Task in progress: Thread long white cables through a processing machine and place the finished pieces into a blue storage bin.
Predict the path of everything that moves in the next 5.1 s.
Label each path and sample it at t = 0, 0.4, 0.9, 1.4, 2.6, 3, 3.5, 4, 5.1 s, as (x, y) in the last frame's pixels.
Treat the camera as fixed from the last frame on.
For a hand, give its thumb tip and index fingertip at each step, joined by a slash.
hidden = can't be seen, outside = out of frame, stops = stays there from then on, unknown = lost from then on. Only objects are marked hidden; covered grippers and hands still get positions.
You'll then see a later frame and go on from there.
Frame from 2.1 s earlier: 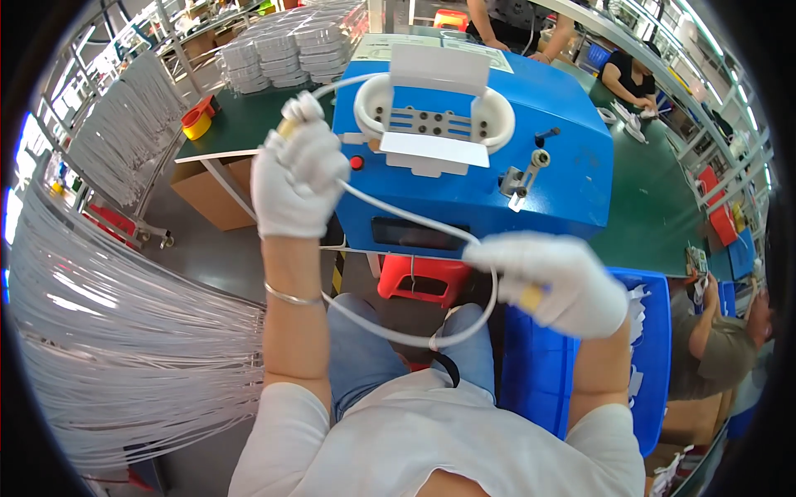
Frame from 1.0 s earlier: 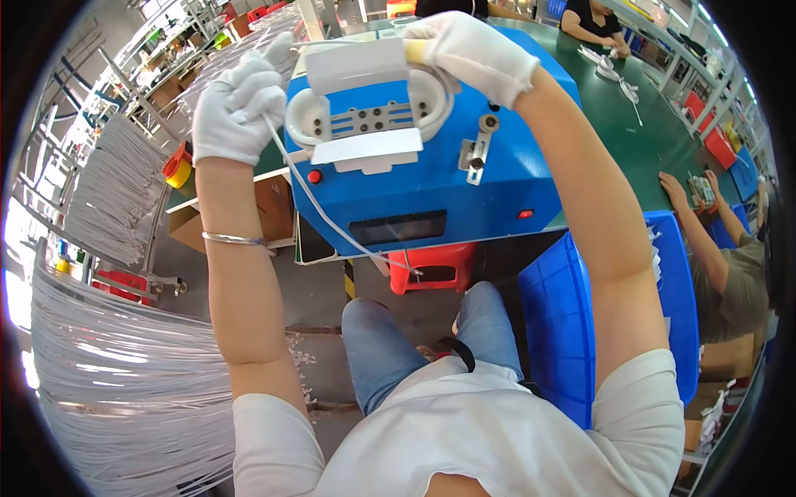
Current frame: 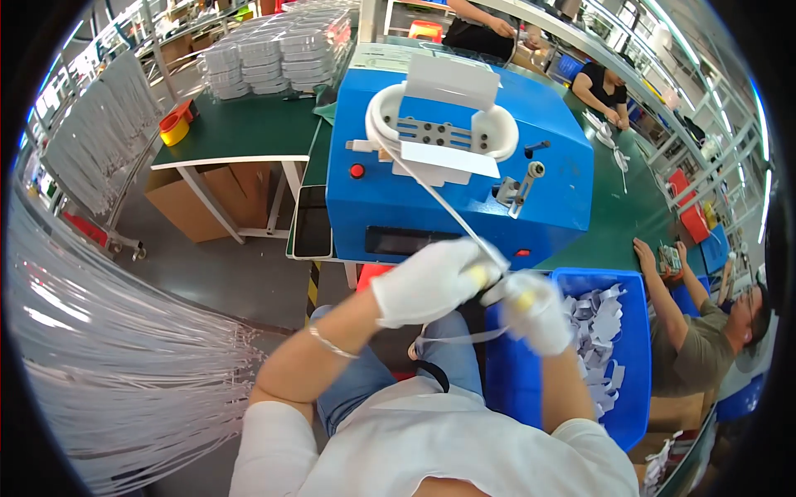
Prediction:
long white cable: (442, 203) (531, 150) (383, 104) (393, 142) (527, 159) (515, 123) (389, 114) (451, 95) (444, 93)
white cardboard cable sleeve: (449, 122) (449, 122) (449, 122) (449, 122) (449, 122) (449, 122) (449, 122) (449, 147) (451, 145)
left hand: (485, 269)/(491, 266) (441, 50)/(458, 53) (380, 73)/(389, 72) (412, 187)/(423, 198) (412, 29)/(415, 41) (472, 70)/(494, 72) (402, 88)/(399, 80) (418, 98)/(425, 83) (427, 93)/(427, 78)
right hand: (512, 281)/(497, 294) (580, 130)/(581, 132) (499, 27)/(496, 20) (447, 267)/(429, 251) (581, 168)/(576, 167) (483, 58)/(482, 51) (503, 99)/(492, 73) (484, 105)/(481, 89) (470, 84)/(461, 80)

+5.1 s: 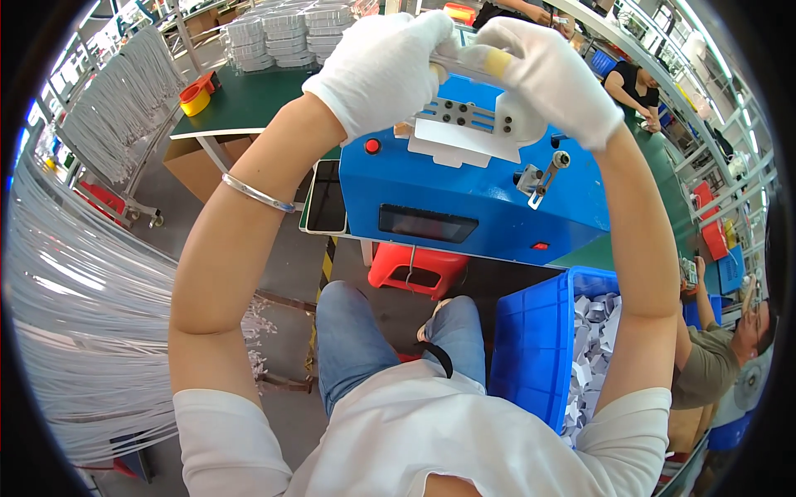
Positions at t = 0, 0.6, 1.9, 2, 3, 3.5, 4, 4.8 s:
long white cable: (458, 68) (440, 66) (632, 251) (632, 251) hidden hidden hidden hidden
white cardboard cable sleeve: (463, 124) (468, 116) (655, 264) (655, 264) hidden hidden hidden hidden
white cardboard cable sleeve: hidden hidden hidden hidden hidden (595, 306) (480, 93) (476, 98)
left hand: (441, 68)/(441, 53) (364, 129)/(370, 92) (346, 277)/(336, 263) (359, 274)/(351, 260) (435, 285)/(425, 271) (571, 279)/(592, 249) (403, 62)/(412, 38) (384, 82)/(383, 87)
right hand: (487, 61)/(478, 56) (486, 70)/(463, 64) (557, 421)/(541, 422) (540, 400)/(530, 400) (589, 422)/(589, 418) (617, 311)/(618, 303) (551, 105)/(543, 83) (545, 101)/(527, 91)

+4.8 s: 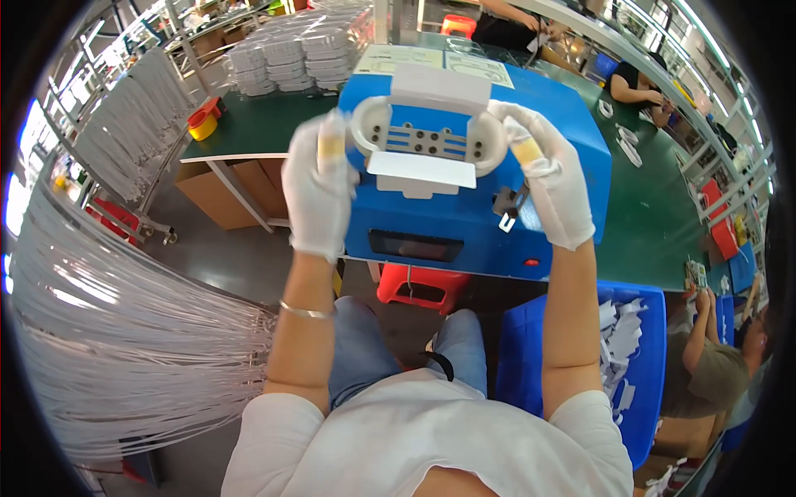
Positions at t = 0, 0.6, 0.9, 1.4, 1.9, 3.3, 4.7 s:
long white cable: hidden hidden hidden (209, 207) (399, 287) (536, 208) (571, 179)
left hand: (349, 123)/(354, 123) (341, 192)/(342, 193) (96, 230)/(84, 242) (421, 327)/(422, 321) (141, 274)/(168, 294) (348, 140)/(356, 147) (421, 358)/(433, 355)
right hand: (505, 122)/(492, 113) (512, 106)/(512, 82) (556, 192)/(550, 146) (293, 252)/(284, 197) (641, 268)/(608, 238) (611, 243)/(604, 240) (642, 221)/(636, 231)

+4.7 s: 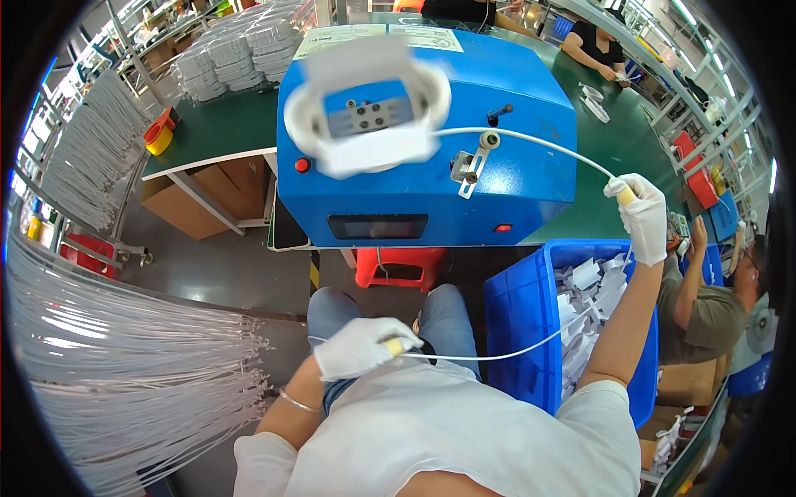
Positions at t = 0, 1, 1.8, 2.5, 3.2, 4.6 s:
white cardboard cable sleeve: (368, 109) (368, 109) (368, 109) (369, 125) stops
long white cable: (535, 140) (518, 152) (460, 112) (339, 83) (334, 87) (314, 85)
left hand: (403, 344)/(415, 339) (412, 345)/(417, 337) (349, 41)/(377, 34) (295, 87)/(311, 82) (339, 75)/(346, 43) (322, 164)/(349, 166)
right hand: (616, 178)/(612, 188) (556, 184)/(550, 206) (506, 47)/(507, 43) (417, 84)/(410, 80) (381, 69)/(377, 67) (395, 99)/(385, 81)

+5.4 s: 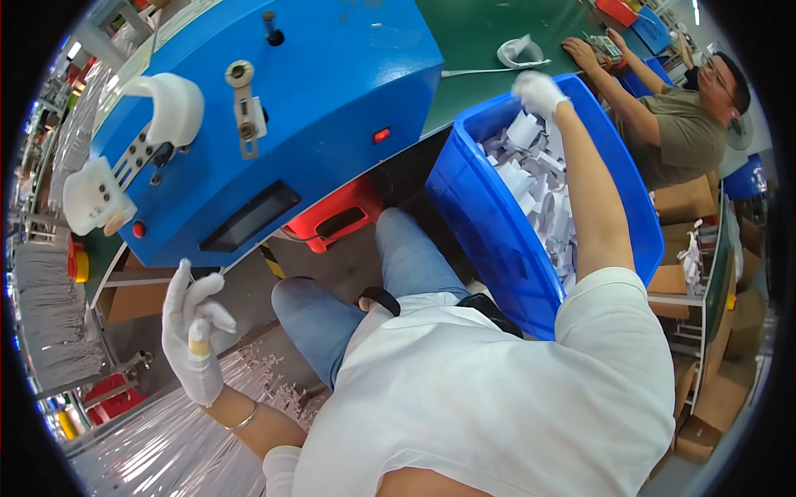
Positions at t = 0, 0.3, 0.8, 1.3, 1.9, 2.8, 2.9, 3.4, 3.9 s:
white cardboard cable sleeve: hidden hidden (458, 229) (182, 198) (101, 173) (92, 175) stops
long white cable: hidden hidden hidden hidden hidden hidden hidden (86, 427) (86, 387)
left hand: (202, 324)/(184, 266) (214, 291)/(198, 241) (372, 233)/(401, 187) (121, 222)/(92, 186) (72, 181)/(81, 162) (77, 412)/(81, 433) (82, 438)/(90, 463) unknown
right hand: (520, 97)/(515, 92) (533, 182)/(520, 175) (427, 144)/(416, 139) (292, 129)/(281, 139) (157, 68)/(164, 65) (162, 48)/(144, 33) (163, 53)/(142, 39) (56, 303)/(46, 253) (76, 420)/(62, 374)

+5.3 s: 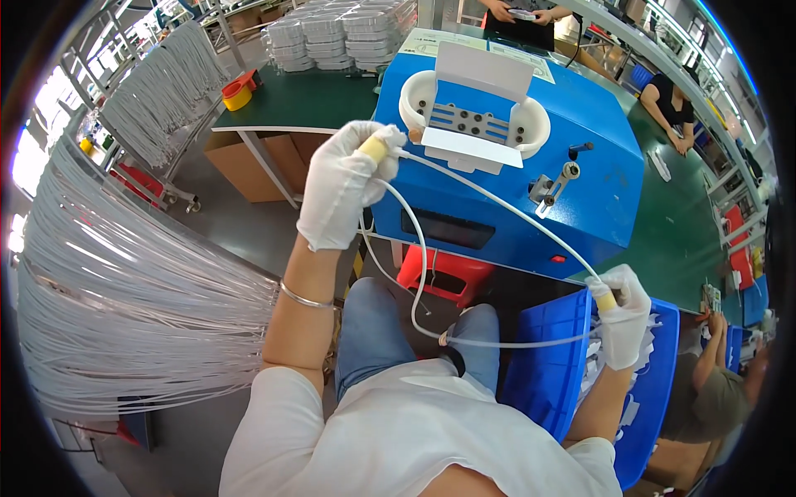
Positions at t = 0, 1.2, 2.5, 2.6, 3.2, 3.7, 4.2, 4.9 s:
long white cable: (498, 201) (605, 161) (589, 171) (589, 173) (549, 156) (532, 110) (446, 77) (466, 76)
left hand: (385, 129)/(396, 136) (333, 176)/(331, 152) (445, 352)/(452, 342) (448, 352)/(455, 343) (483, 278)/(504, 261) (474, 49)/(496, 56) (412, 64)/(424, 61) (446, 61)/(454, 28)
right hand: (594, 280)/(594, 287) (663, 186)/(658, 188) (626, 223)/(622, 235) (627, 223)/(623, 235) (607, 172)/(606, 174) (513, 40)/(508, 24) (515, 104)/(508, 88) (490, 68)/(486, 71)

